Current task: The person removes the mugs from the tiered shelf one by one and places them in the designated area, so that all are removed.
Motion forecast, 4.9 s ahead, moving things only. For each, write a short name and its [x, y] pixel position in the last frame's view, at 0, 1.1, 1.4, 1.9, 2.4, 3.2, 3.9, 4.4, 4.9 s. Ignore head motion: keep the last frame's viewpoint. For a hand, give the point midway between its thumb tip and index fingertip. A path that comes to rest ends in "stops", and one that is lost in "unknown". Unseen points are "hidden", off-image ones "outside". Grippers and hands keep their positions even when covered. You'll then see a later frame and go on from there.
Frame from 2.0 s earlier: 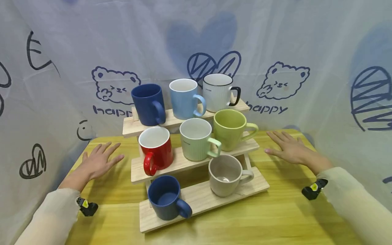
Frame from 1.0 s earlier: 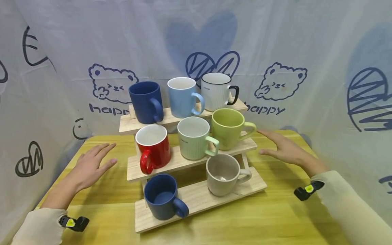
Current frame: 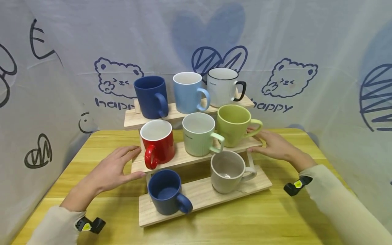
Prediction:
wooden tiered shelf: [197, 154] [192, 149] [189, 147] [186, 146] [190, 144] [204, 141] [218, 139] [223, 138] [222, 138]
dark blue mug: [151, 97] [150, 92] [149, 90] [150, 87] [153, 87] [168, 84] [183, 83] [187, 82] [187, 82]
light blue mug: [188, 93] [185, 90] [183, 88] [183, 87] [186, 87] [201, 84] [215, 83] [219, 82] [219, 82]
left hand: [145, 159] [141, 150] [138, 147] [138, 143] [140, 142] [156, 138] [169, 136] [173, 135] [172, 136]
right hand: [243, 139] [239, 145] [237, 144] [234, 143] [236, 143] [247, 138] [257, 136] [264, 138] [265, 152]

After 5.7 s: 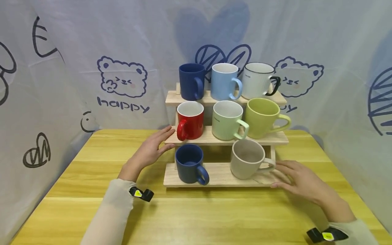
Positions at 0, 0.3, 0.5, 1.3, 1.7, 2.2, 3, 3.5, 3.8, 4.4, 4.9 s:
dark blue mug: [192, 82] [192, 82] [192, 82] [192, 82] [192, 82] [192, 82] [191, 81] [190, 82] [190, 82] [189, 83] [179, 75]
left hand: [174, 136] [175, 137] [175, 137] [172, 130] [175, 117] [190, 102] [196, 90] [186, 90] [180, 89] [179, 87] [167, 81]

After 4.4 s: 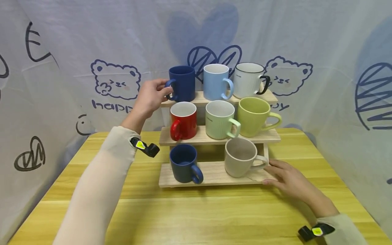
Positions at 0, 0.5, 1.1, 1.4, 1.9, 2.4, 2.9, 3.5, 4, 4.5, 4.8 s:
dark blue mug: [182, 84] [172, 76] [144, 81] [137, 90] [141, 101] [145, 115] [148, 125] [149, 134] [147, 137] stops
left hand: [172, 88] [160, 82] [135, 89] [128, 96] [132, 108] [137, 120] [140, 130] [142, 138] [139, 141] stops

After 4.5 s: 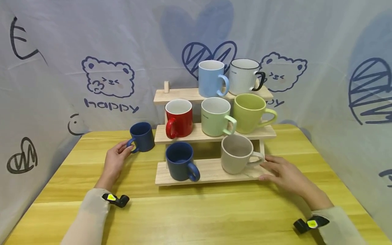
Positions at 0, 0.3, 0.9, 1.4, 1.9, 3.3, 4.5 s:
left hand: [135, 142] [134, 142] [133, 142] [129, 139] [131, 133] [177, 102] [215, 90]

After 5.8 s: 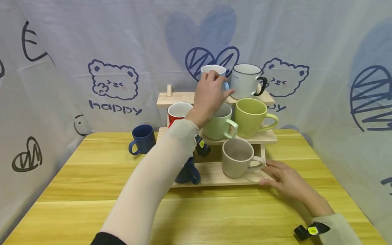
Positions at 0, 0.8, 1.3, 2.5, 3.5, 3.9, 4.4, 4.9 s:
light blue mug: [214, 79] [209, 82] [206, 82] [200, 85] [178, 79] [165, 80] [152, 84] [138, 90]
left hand: [227, 88] [209, 89] [199, 89] [184, 85] [161, 81] [149, 83] [137, 87] [122, 94]

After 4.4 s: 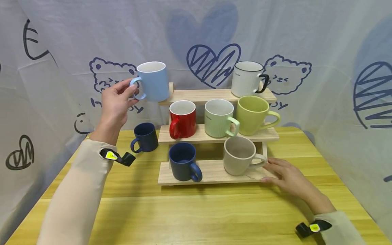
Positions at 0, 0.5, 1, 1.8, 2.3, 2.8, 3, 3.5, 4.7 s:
light blue mug: [153, 82] [139, 88] [125, 99] [118, 119] [116, 124] [118, 129] [118, 131] [122, 134] [124, 138]
left hand: [138, 85] [123, 92] [112, 103] [107, 123] [106, 129] [108, 134] [109, 135] [113, 138] [116, 141]

